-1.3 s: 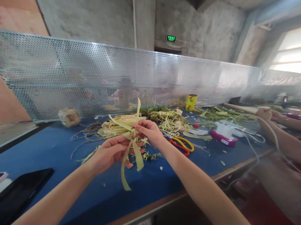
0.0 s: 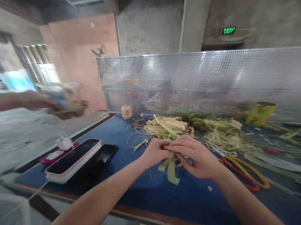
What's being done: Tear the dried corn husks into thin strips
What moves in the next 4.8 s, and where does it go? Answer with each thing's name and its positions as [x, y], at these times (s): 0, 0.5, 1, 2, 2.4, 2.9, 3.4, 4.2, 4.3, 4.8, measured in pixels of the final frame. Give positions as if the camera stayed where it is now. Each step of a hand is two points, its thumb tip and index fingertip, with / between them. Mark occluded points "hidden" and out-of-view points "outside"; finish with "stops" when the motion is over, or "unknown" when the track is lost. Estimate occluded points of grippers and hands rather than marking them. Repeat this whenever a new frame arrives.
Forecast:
pale green corn husk strips: [171, 159] [170, 162] [178, 151] [170, 156] [170, 155] [169, 159] [176, 140] stops
left hand: [171, 154]/[174, 155] [177, 158]/[176, 156] [185, 153]/[185, 158] [171, 139]/[170, 139] [173, 141]/[171, 141] [173, 141]/[170, 141] [174, 142]/[172, 141] [174, 144]/[175, 141] stops
right hand: [179, 155]/[166, 150] [174, 156]/[167, 153] [184, 130]/[180, 139] [174, 151]/[167, 148] [172, 151]/[168, 147] [172, 154]/[166, 151] [177, 139]/[175, 135] [177, 139]/[177, 142] [177, 139]/[179, 145] [178, 136]/[181, 132]

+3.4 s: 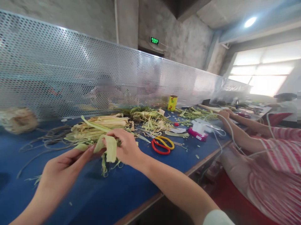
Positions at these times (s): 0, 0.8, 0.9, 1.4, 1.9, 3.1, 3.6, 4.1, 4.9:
pale green corn husk strips: [103, 144] [102, 146] [102, 147] [103, 146] [97, 143] [99, 156] [105, 153] [99, 154] [106, 154]
left hand: [98, 149]/[98, 147] [99, 151]/[103, 146] [101, 154]/[105, 147] [98, 153]/[104, 147] [93, 152]/[94, 150] [97, 154]/[100, 156] [103, 158]/[104, 169] [108, 160]/[109, 174] [109, 162]/[111, 170]
right hand: [104, 143]/[103, 139] [104, 143]/[106, 146] [103, 144]/[109, 148] [107, 139]/[112, 133] [113, 142]/[120, 122] [106, 160]/[101, 161] [105, 155]/[109, 154] [102, 159]/[96, 155] [107, 154]/[110, 154]

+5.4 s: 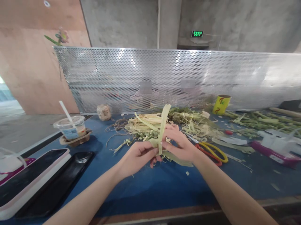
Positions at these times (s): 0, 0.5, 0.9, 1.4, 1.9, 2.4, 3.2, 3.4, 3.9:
pale green corn husk strips: [159, 144] [159, 143] [156, 142] [158, 142] [163, 151] [159, 145] stops
left hand: [160, 150]/[161, 157] [162, 153]/[164, 158] [161, 150]/[162, 154] [160, 150]/[160, 154] [164, 155]/[163, 156] [158, 146]/[159, 143] [160, 151]/[161, 149] [161, 152]/[160, 151] [158, 148]/[158, 150]
right hand: [163, 141]/[166, 147] [165, 145]/[168, 149] [166, 143]/[163, 143] [167, 143]/[167, 146] [168, 139]/[168, 144] [164, 143]/[154, 135] [157, 141]/[153, 136] [158, 142]/[153, 140] [169, 141]/[172, 144]

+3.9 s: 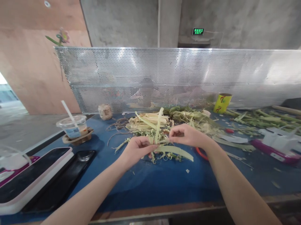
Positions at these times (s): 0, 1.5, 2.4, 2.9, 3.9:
pale green corn husk strips: [157, 144] [154, 154] [155, 146] [158, 144] [151, 141]
plastic drink cup with straw: [74, 127] [74, 127] [74, 127] [74, 127] [66, 128]
left hand: [158, 147]/[158, 148] [164, 151]/[160, 157] [153, 134]/[160, 149] [159, 141]/[160, 150] [152, 136]/[157, 141]
right hand: [169, 140]/[171, 142] [155, 145]/[158, 139] [159, 140]/[153, 129] [158, 139]/[154, 128] [64, 147]/[90, 122]

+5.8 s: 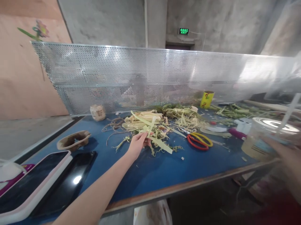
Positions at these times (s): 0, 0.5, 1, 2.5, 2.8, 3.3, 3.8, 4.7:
pale green corn husk strips: [150, 136] [151, 137] [152, 137] [156, 139] [157, 138] [160, 140] stops
left hand: [150, 132]/[153, 135] [150, 133]/[154, 136] [152, 133]/[156, 135] [155, 139]/[154, 149] [157, 140]/[156, 151] [161, 142]/[161, 150] [159, 140]/[161, 145] [159, 144]/[161, 145]

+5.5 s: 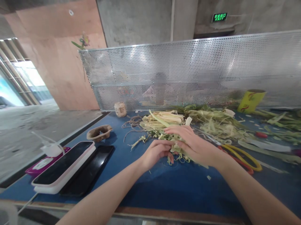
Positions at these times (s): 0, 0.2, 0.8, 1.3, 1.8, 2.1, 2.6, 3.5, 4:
pale green corn husk strips: [176, 148] [175, 151] [168, 134] [164, 131] [158, 125] [169, 136] [172, 138] [172, 134] [173, 133]
left hand: [171, 149]/[178, 150] [173, 149]/[180, 151] [167, 137]/[174, 137] [164, 133]/[165, 126] [158, 129]/[158, 125] [170, 138]/[171, 136] [175, 147]/[173, 147] [164, 131]/[167, 139] [165, 130]/[166, 130]
right hand: [177, 142]/[167, 135] [176, 144]/[162, 135] [166, 148]/[170, 151] [168, 146]/[170, 154] [184, 139]/[189, 148] [180, 134]/[176, 136] [180, 133]/[180, 133] [174, 140]/[171, 138] [173, 136]/[170, 136]

